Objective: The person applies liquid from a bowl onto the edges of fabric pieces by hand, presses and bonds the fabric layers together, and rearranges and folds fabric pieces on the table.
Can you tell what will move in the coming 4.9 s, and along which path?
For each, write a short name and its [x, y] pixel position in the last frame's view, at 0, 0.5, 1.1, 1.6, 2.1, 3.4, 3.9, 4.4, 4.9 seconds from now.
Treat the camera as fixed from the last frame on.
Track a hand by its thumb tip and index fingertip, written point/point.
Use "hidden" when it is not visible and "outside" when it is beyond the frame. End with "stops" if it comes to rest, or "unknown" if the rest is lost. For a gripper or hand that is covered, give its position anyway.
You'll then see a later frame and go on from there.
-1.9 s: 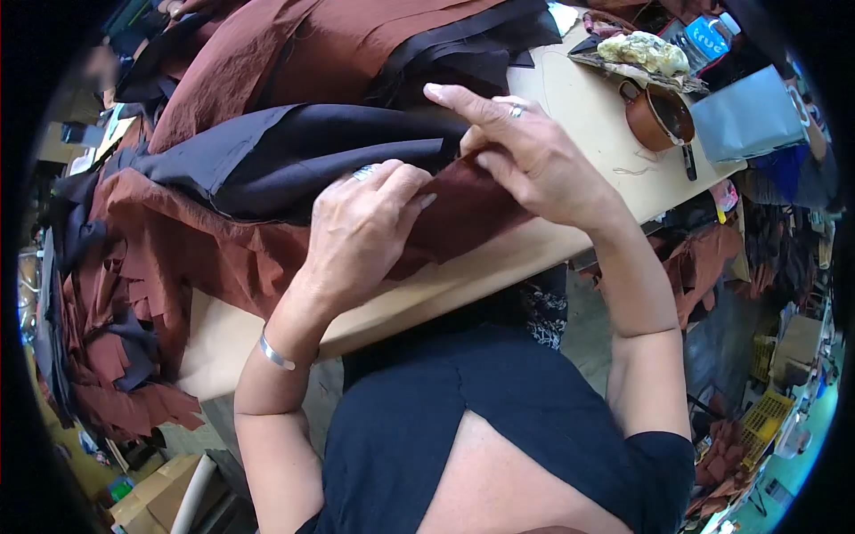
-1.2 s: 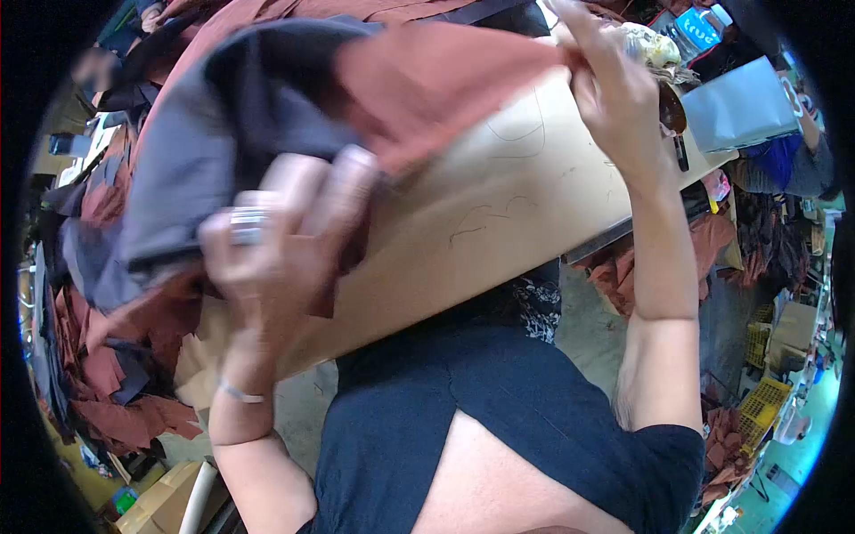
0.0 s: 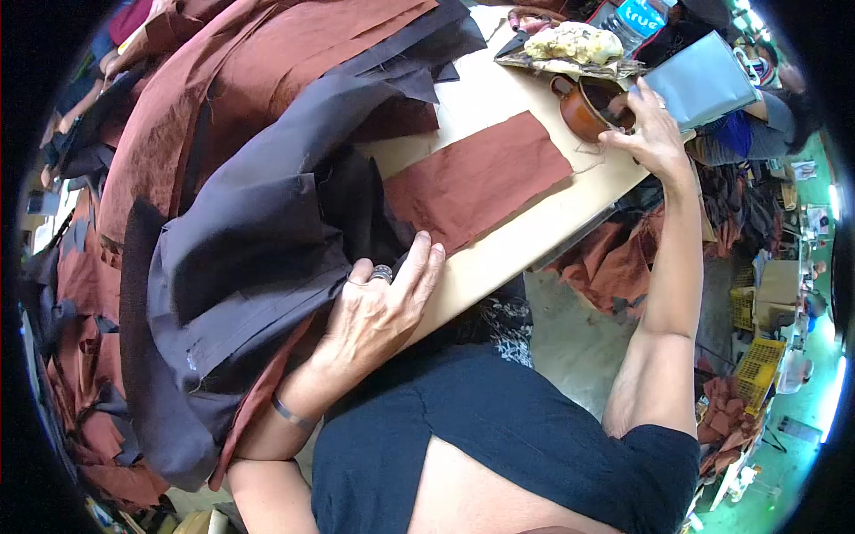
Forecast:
left hand: [405, 292]/[432, 247] [411, 288]/[431, 247] [408, 289]/[428, 249] [408, 290]/[426, 251] [408, 293]/[425, 252] [411, 295]/[429, 255] [407, 298]/[421, 260] [411, 305]/[407, 295] [410, 311]/[406, 307]
right hand: [607, 137]/[618, 100] [582, 203]/[561, 172] [573, 195]/[569, 166] [580, 193]/[561, 161] [554, 219]/[538, 181] [573, 206]/[553, 177] [510, 256]/[496, 217] [504, 263]/[479, 227] [488, 269]/[439, 238]

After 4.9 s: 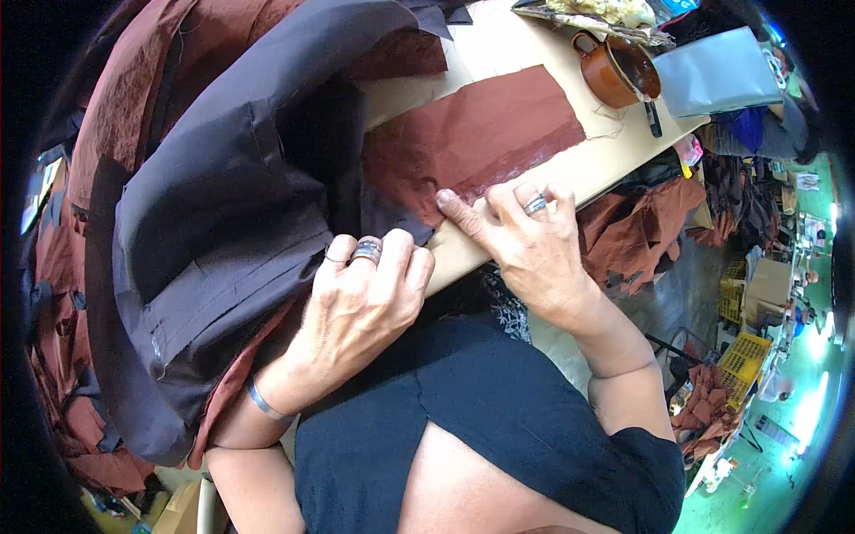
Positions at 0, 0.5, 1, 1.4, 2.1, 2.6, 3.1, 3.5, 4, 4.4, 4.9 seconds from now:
rust-brown garment piece with dark lining: [254, 194] [254, 195] [260, 188] [249, 188] [253, 192] [211, 266] [197, 332] outside [231, 140] [318, 128] [236, 105]
left hand: [406, 275]/[401, 270] [403, 275]/[399, 273] [399, 275]/[395, 273] [384, 263]/[381, 256] [381, 259]/[382, 251] [413, 254]/[409, 236] [405, 258]/[412, 239] [105, 223]/[105, 193] unknown
right hand: [497, 231]/[443, 191] [471, 241]/[437, 208] [499, 231]/[454, 209] [621, 163]/[618, 117] [671, 189]/[688, 159] [188, 196]/[87, 149] [99, 322]/[58, 319] unknown

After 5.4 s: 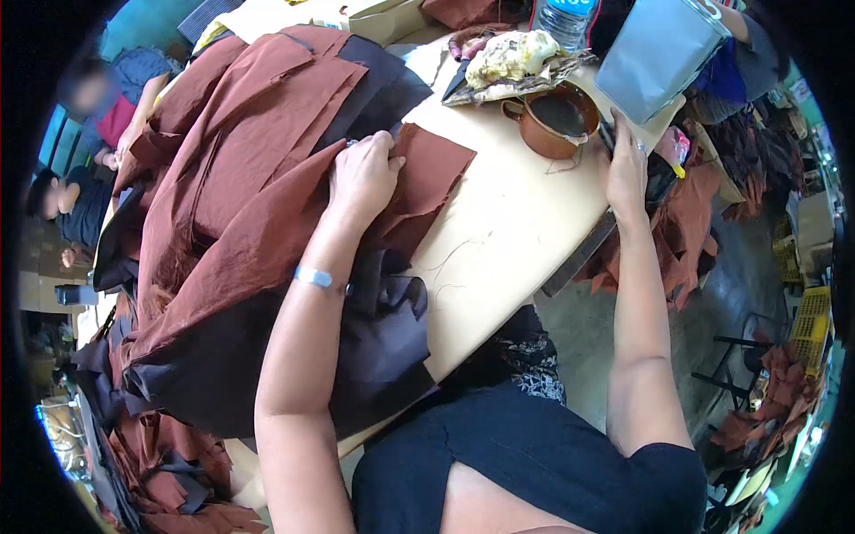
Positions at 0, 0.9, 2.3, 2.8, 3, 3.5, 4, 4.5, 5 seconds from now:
rust-brown garment piece with dark lining: [274, 274] [288, 281] [311, 284] [300, 287] [312, 281] [298, 294] [332, 308] [313, 339] [306, 325]
black thread snips: [607, 136] [611, 236] [616, 139] stops
left hand: [399, 162]/[385, 148] [461, 220]/[492, 190] [483, 219]/[522, 162] [490, 201]/[515, 165] [495, 351]/[521, 335] [385, 347]/[403, 319] [327, 329]/[327, 277] [340, 399]/[345, 391] [391, 336]/[395, 318]
right hand: [605, 151]/[617, 110] [606, 240]/[619, 164] [610, 134]/[642, 100] [532, 198]/[557, 126] [489, 195]/[471, 139] [490, 172]/[458, 105] [500, 206]/[476, 144] [504, 201]/[472, 143] [509, 204]/[486, 151]

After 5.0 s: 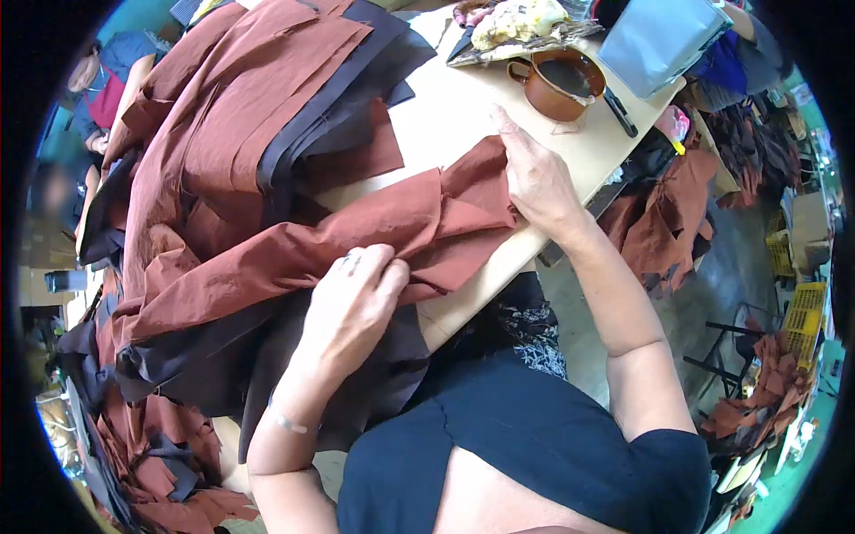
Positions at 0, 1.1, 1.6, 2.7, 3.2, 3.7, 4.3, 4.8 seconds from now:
rust-brown garment piece with dark lining: [301, 280] [340, 303] [349, 318] [321, 330] [325, 324] [365, 306] [244, 259] [205, 310]
left hand: [392, 292]/[397, 272] [338, 258]/[335, 238] [346, 355]/[337, 341] [301, 315]/[291, 325] [255, 334]/[258, 316] [372, 273]/[370, 256] [159, 326]/[129, 295] [308, 309]/[277, 277]
right hand: [516, 160]/[493, 106] [512, 182]/[491, 128] [504, 190]/[487, 143] [507, 188]/[501, 145] [517, 180]/[516, 142] [544, 192]/[554, 158] [336, 92]/[270, 46] [482, 151]/[449, 99]

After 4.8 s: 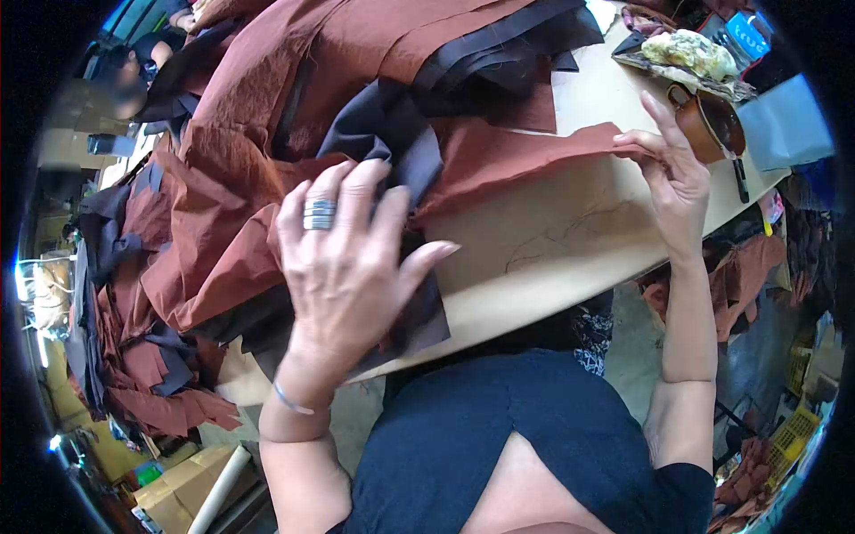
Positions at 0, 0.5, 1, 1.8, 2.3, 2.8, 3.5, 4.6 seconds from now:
rust-brown garment piece with dark lining: [287, 200] [265, 270] [382, 195] [430, 201] [430, 205] [429, 206] [434, 209] [435, 198]
left hand: [422, 240]/[401, 191] [388, 240]/[369, 233] [462, 234]/[483, 201] [536, 244]/[561, 206] [538, 244]/[565, 205] stops
right hand: [642, 156]/[638, 96] [669, 136]/[644, 92] [646, 146]/[633, 99] [677, 169]/[672, 132] [708, 171]/[719, 130] [702, 216]/[688, 183] [685, 198]/[677, 165] [713, 171]/[722, 137]

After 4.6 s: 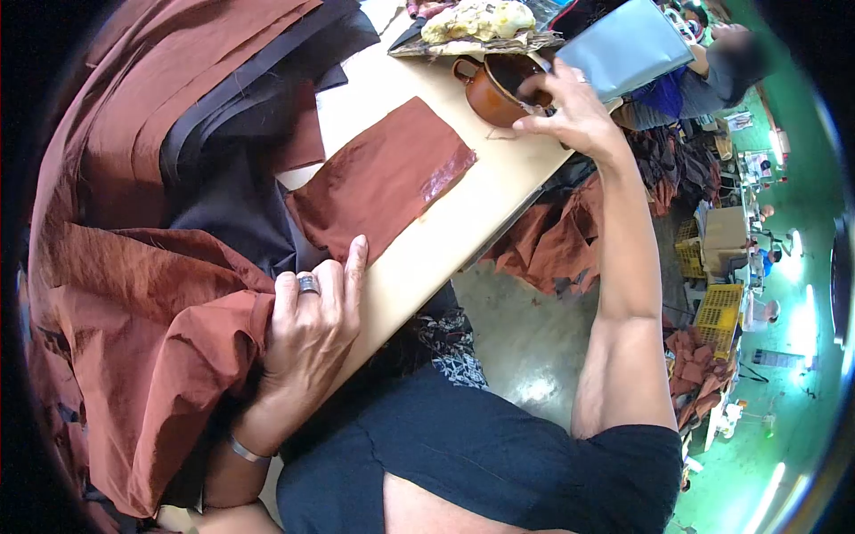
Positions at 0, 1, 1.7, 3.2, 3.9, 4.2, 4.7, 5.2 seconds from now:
rust-brown garment piece with dark lining: [220, 280] [219, 291] [218, 291] [228, 303] [230, 311] [231, 320] [236, 319] [221, 323]
left hand: [333, 287]/[354, 236] [331, 286]/[349, 237] [326, 310]/[327, 259] [320, 317]/[316, 273] [313, 345]/[303, 310] [318, 341]/[304, 315] [320, 333]/[310, 328] [321, 332]/[310, 326]
right hand: [520, 132]/[525, 94] [463, 214]/[437, 182] [442, 225]/[408, 192] [429, 257]/[380, 223] [404, 276]/[367, 247] [377, 302]/[337, 275] [367, 319]/[336, 305] [436, 254]/[397, 227]

